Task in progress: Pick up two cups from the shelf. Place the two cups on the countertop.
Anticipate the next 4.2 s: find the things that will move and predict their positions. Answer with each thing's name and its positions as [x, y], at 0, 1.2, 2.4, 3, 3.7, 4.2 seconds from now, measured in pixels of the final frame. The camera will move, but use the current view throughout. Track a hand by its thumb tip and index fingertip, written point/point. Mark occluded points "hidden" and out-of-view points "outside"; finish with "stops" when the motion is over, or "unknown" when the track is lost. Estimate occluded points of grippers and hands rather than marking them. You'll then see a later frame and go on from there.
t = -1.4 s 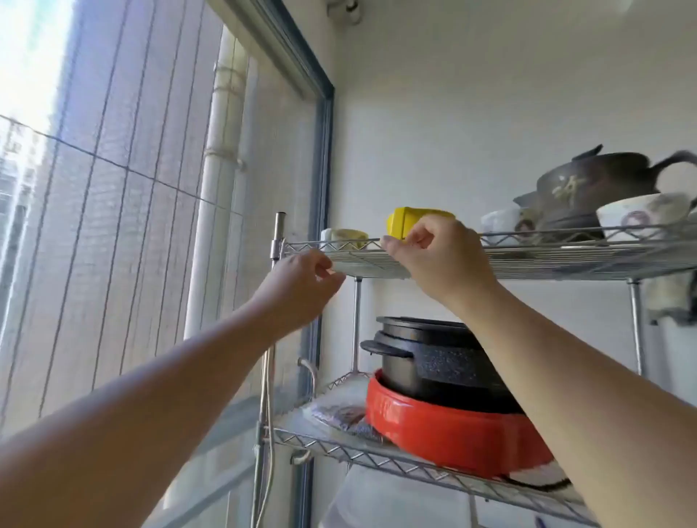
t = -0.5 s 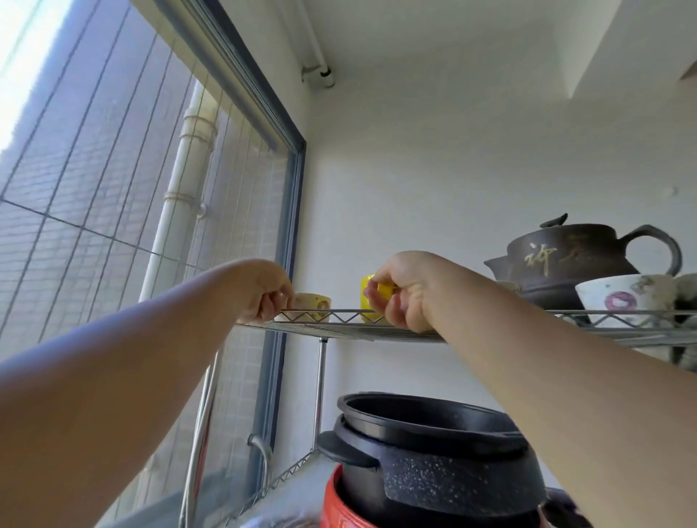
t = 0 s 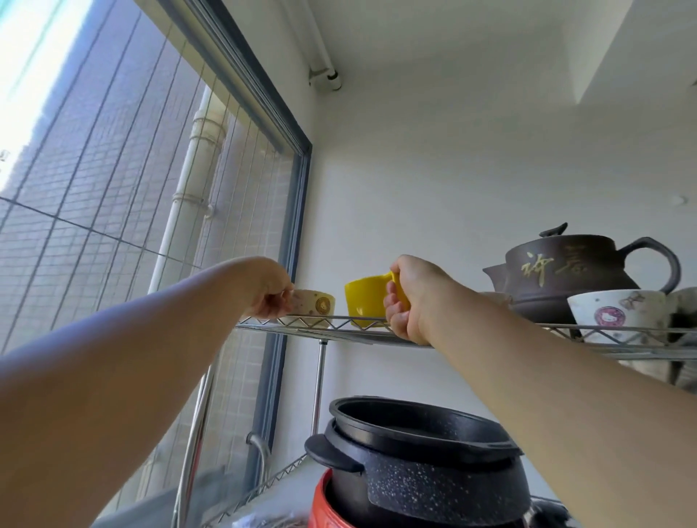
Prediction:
small white patterned mug with handle: [311, 305] outside hidden hidden hidden hidden
yellow cartoon mug: [374, 299] outside hidden hidden hidden hidden
left hand: [292, 293]/[296, 309] outside unknown

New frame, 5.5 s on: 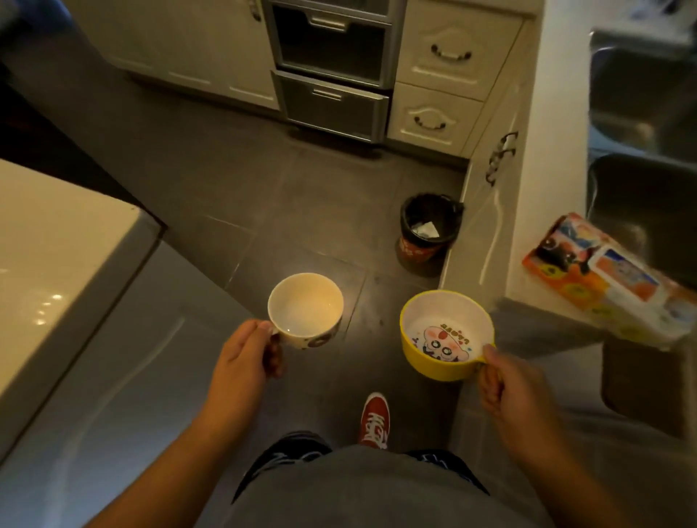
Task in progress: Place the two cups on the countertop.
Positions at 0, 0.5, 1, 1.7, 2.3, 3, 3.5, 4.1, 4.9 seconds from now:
small white patterned mug with handle: [306, 309] [261, 203] [281, 85] [184, 30] outside outside outside outside outside
yellow cartoon mug: [446, 334] [358, 155] [380, 83] outside outside outside outside outside outside
left hand: [267, 325]/[282, 344] [229, 211]/[245, 221] [258, 88]/[268, 84] [166, 35]/[180, 29] outside outside outside outside outside
right hand: [485, 347]/[492, 391] [387, 161]/[397, 178] [407, 90]/[412, 93] outside outside outside outside outside outside

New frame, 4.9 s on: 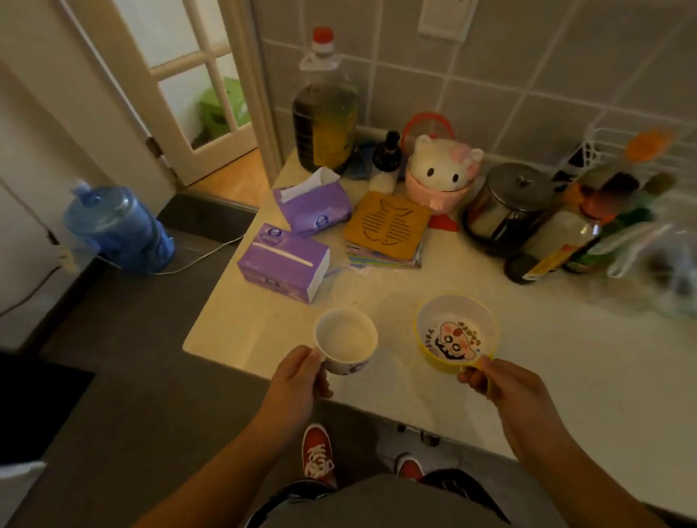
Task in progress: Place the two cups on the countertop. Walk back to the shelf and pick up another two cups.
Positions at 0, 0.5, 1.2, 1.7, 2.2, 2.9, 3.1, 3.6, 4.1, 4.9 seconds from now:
small white patterned mug with handle: [345, 341] [377, 308] [392, 299] [391, 297] [391, 297] [391, 297] [391, 297] [391, 297] [391, 297] hidden
yellow cartoon mug: [456, 333] [478, 336] [497, 334] [487, 333] [473, 317] [471, 316] [472, 317] [472, 320] [472, 320] hidden
left hand: [316, 351]/[327, 370] [352, 311]/[362, 323] [375, 313]/[376, 324] [373, 311]/[367, 312] [363, 364]/[342, 324] [363, 365]/[341, 324] [362, 366]/[342, 324] [369, 418]/[367, 422] [399, 509]/[386, 505] outside
right hand: [481, 355]/[466, 374] [498, 361]/[481, 380] [527, 360]/[501, 378] [510, 355]/[493, 374] [490, 341]/[475, 354] [489, 341]/[477, 357] [489, 342]/[477, 360] [496, 427]/[491, 439] outside outside

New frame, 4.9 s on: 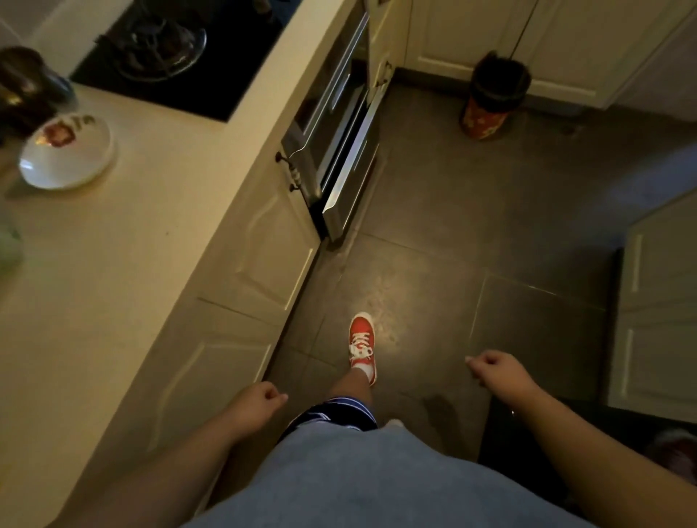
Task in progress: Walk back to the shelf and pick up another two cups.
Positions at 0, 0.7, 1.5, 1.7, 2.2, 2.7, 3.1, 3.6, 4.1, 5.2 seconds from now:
left hand: [286, 395]/[283, 405] [432, 181]/[425, 187] [480, 88]/[473, 94] [504, 53]/[501, 56] [645, 13]/[636, 18] outside outside outside outside outside
right hand: [465, 359]/[471, 374] [564, 300]/[563, 311] [641, 112]/[644, 121] [668, 87]/[666, 95] outside outside outside outside outside outside

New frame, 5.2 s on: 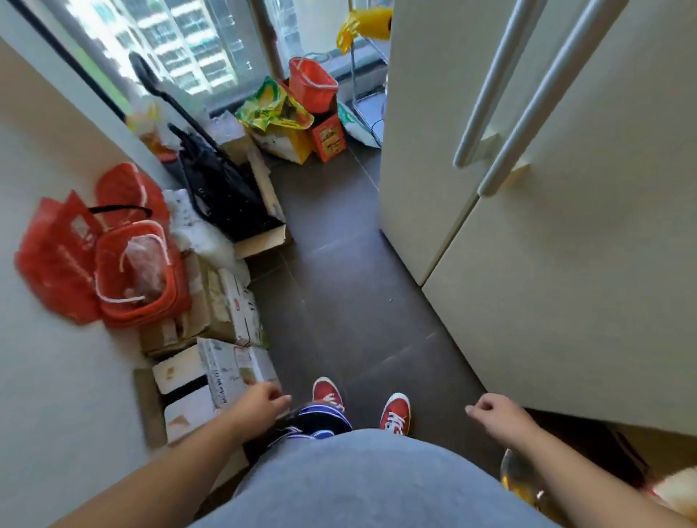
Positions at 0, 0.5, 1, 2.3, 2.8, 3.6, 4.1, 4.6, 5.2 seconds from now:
left hand: [289, 397]/[285, 407] [229, 347]/[229, 355] [241, 191]/[240, 198] outside outside unknown
right hand: [465, 410]/[479, 423] [379, 258]/[389, 265] [388, 217]/[393, 214] outside outside unknown

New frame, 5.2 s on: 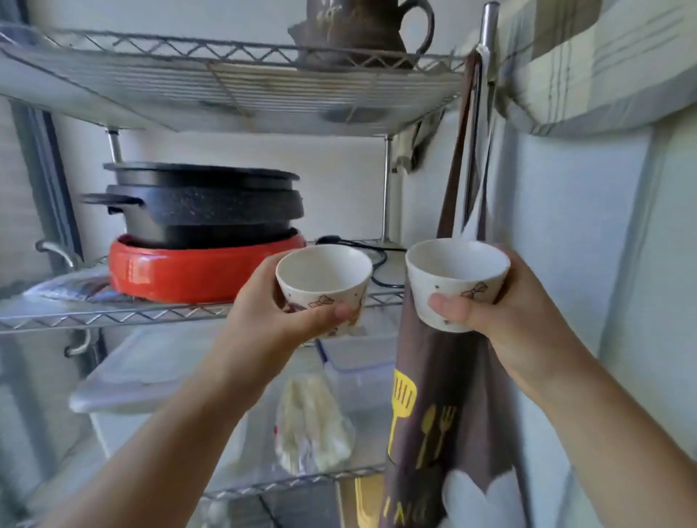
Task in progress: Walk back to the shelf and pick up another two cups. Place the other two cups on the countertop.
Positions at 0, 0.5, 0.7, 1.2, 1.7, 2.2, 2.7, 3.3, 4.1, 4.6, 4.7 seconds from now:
white patterned handleless cup: [323, 283] outside outside outside outside outside hidden hidden hidden hidden hidden
white patterned handleless cup: [455, 282] outside outside hidden hidden hidden hidden hidden hidden hidden hidden
left hand: [352, 319]/[324, 255] outside outside outside outside unknown
right hand: [425, 322]/[446, 254] outside outside unknown

